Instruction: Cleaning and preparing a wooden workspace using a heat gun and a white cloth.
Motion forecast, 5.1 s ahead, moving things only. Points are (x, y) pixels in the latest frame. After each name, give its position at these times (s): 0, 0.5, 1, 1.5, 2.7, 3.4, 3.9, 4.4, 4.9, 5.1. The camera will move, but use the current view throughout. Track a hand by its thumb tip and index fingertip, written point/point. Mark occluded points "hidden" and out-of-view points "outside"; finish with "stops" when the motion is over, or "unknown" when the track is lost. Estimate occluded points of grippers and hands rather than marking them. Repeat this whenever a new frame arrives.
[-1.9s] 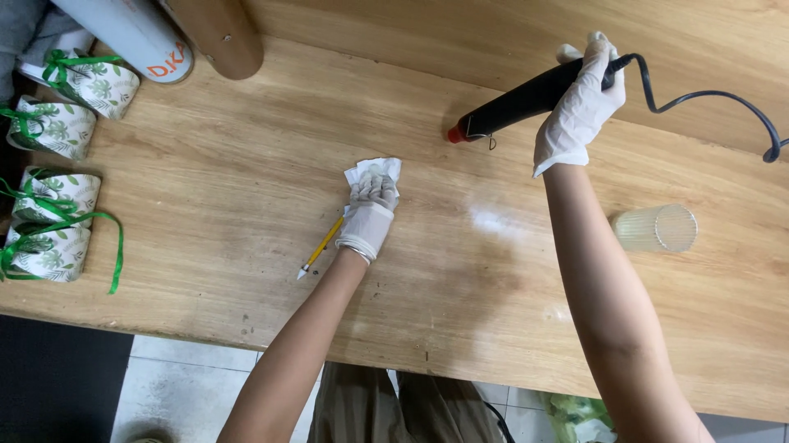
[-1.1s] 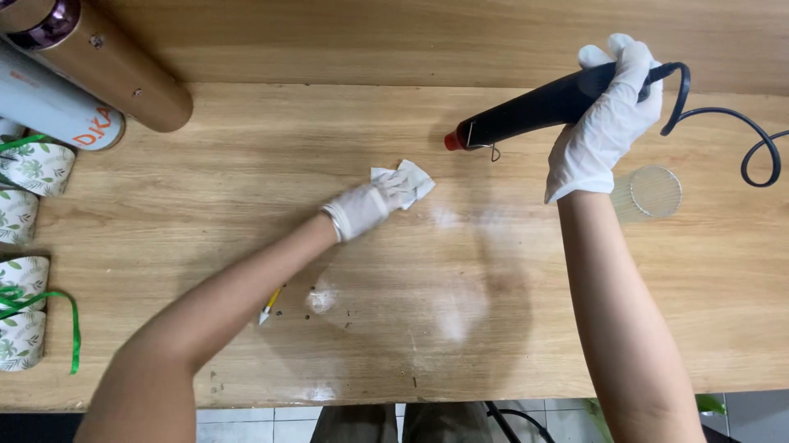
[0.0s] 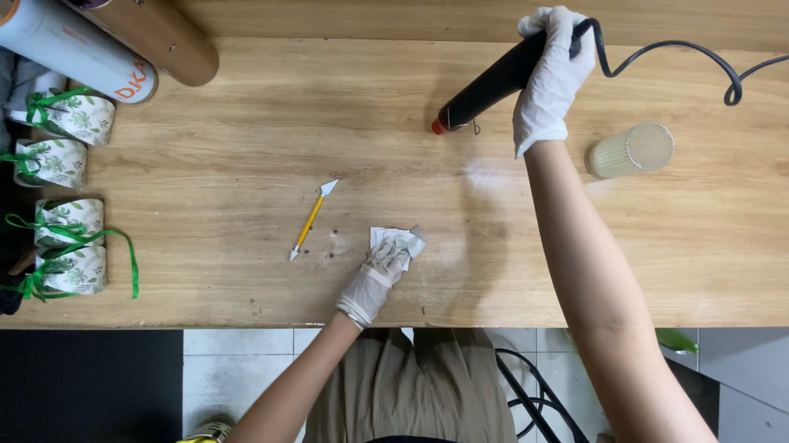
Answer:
black heat gun with red nozzle: (502, 79) (504, 80) (517, 73) (562, 67) (513, 113) (457, 144) (450, 172) (456, 182) (458, 190) (457, 191)
white wiping cloth: (397, 244) (399, 248) (377, 206) (463, 187) (396, 295) (408, 297) (409, 300) (371, 317) (342, 313) (342, 311)
left hand: (393, 271)/(407, 248) (403, 262)/(402, 251) (384, 208)/(386, 199) (440, 196)/(465, 184) (385, 317)/(402, 304) (405, 322)/(412, 306) (402, 321)/(411, 309) (365, 331)/(371, 313) (348, 325)/(344, 308) (347, 325)/(342, 309)
right hand: (563, 8)/(548, 21) outside/(547, 12) outside/(569, 4) outside (575, 36)/(555, 58) (501, 78)/(486, 91) (490, 109)/(478, 119) (496, 121)/(483, 133) (497, 132)/(485, 143) (495, 133)/(483, 144)

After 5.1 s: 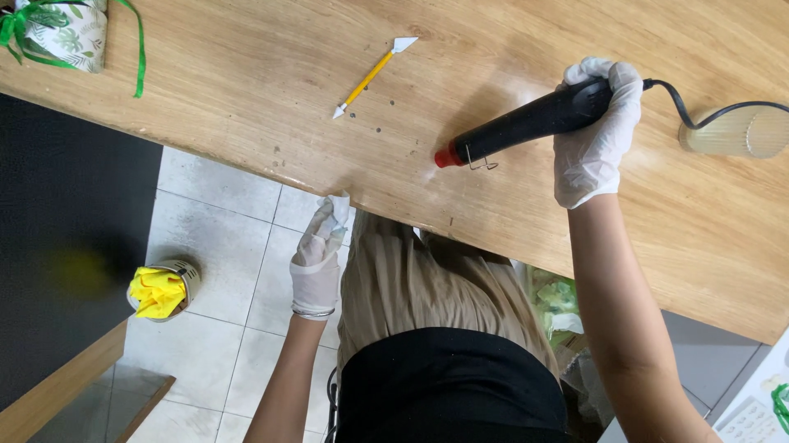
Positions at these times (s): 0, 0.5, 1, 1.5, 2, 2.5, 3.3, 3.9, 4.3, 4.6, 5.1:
black heat gun with red nozzle: (533, 121) (589, 120) (606, 136) (592, 161) (562, 176) (565, 209) (639, 256) (637, 233) (604, 146) (639, 54) (628, 31)
white wiping cloth: (338, 213) (447, 100) (447, 147) (395, 233) (294, 203) (341, 191) (453, 221) (371, 182) (351, 157) (408, 121) (363, 188)
yellow sculpting tool with white tips: (371, 76) (371, 76) (371, 76) (371, 76) (371, 76) (371, 76) (371, 76) (371, 76) (371, 76) (413, 67) (362, 144)
left hand: (340, 230)/(338, 211) (433, 129)/(459, 108) (428, 169)/(450, 153) (372, 246)/(395, 233) (293, 229)/(301, 203) (334, 214)/(343, 199) (435, 233)/(462, 231) (360, 198)/(381, 189) (321, 171)/(345, 152) (403, 102)/(394, 82) (372, 179)/(371, 178)
right hand: (625, 60)/(598, 71) (720, 77)/(682, 83) (745, 100)/(699, 103) (705, 121)/(676, 122) (651, 137)/(638, 141) (658, 183)/(642, 185) (758, 270)/(738, 262) (761, 242)/(735, 238) (732, 131)/(703, 131) outside/(749, 41) outside/(740, 15)

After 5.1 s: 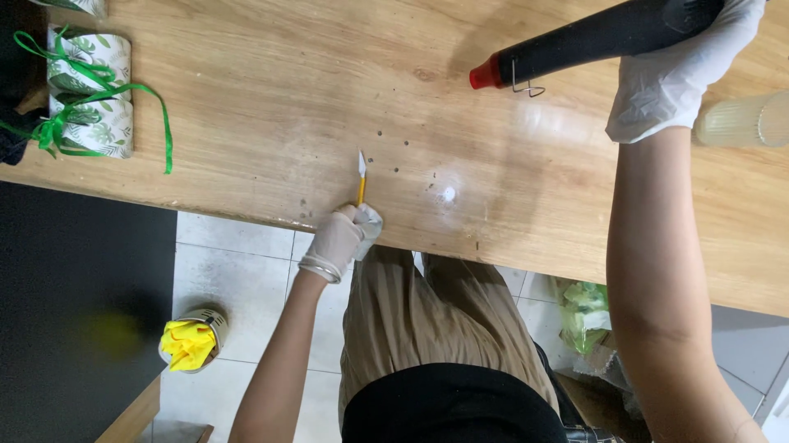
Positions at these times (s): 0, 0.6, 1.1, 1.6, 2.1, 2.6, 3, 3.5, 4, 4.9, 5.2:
black heat gun with red nozzle: (599, 37) (604, 57) (572, 14) (552, 15) (583, 14) (572, 23) (585, 4) outside outside outside outside
white wiping cloth: (369, 228) (496, 244) (421, 232) (304, 210) outside (373, 142) (402, 144) (429, 166) (437, 112) outside (419, 203)
yellow sculpting tool with white tips: (361, 201) (499, 216) (521, 195) stops
left hand: (375, 218)/(375, 217) (485, 236)/(487, 230) (424, 231)/(423, 225) (308, 215)/(306, 218) (346, 5)/(355, 21) (370, 156)/(395, 137) (401, 144)/(417, 132) (428, 165)/(442, 165) (446, 114)/(454, 96) outside (421, 189)/(439, 194)
right hand: outside/(708, 7) outside/(698, 20) outside outside outside outside outside outside unknown

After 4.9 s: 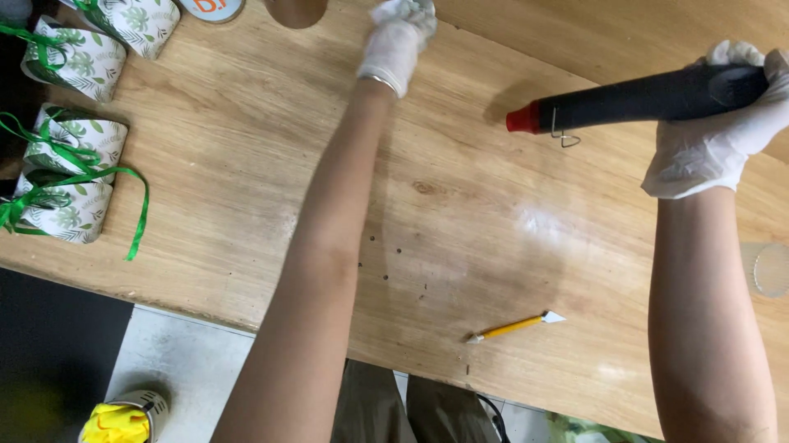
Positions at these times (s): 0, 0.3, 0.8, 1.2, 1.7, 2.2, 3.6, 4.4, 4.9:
black heat gun with red nozzle: (641, 100) (632, 96) (622, 98) (622, 115) (602, 155) (562, 160) (563, 175) (602, 208) (559, 272)
white wiping cloth: (409, 16) (424, 285) (432, 120) (417, 194) (431, 284) (368, 172) (393, 198) (429, 269) (408, 303)
left hand: (424, 19)/(427, 15) (428, 273)/(443, 280) (416, 122)/(431, 113) (396, 199)/(439, 199) (428, 278)/(446, 274) (369, 205)/(393, 177) (394, 225)/(404, 207) (416, 276)/(447, 265) (394, 306)/(419, 295)
right hand: (778, 63)/(747, 83) (772, 52)/(736, 67) (762, 56)/(724, 74) (745, 70)/(723, 90) (715, 111)/(688, 125) (673, 125)/(644, 129) (662, 146)/(636, 146) (707, 189)/(677, 195) (646, 268)/(621, 267)

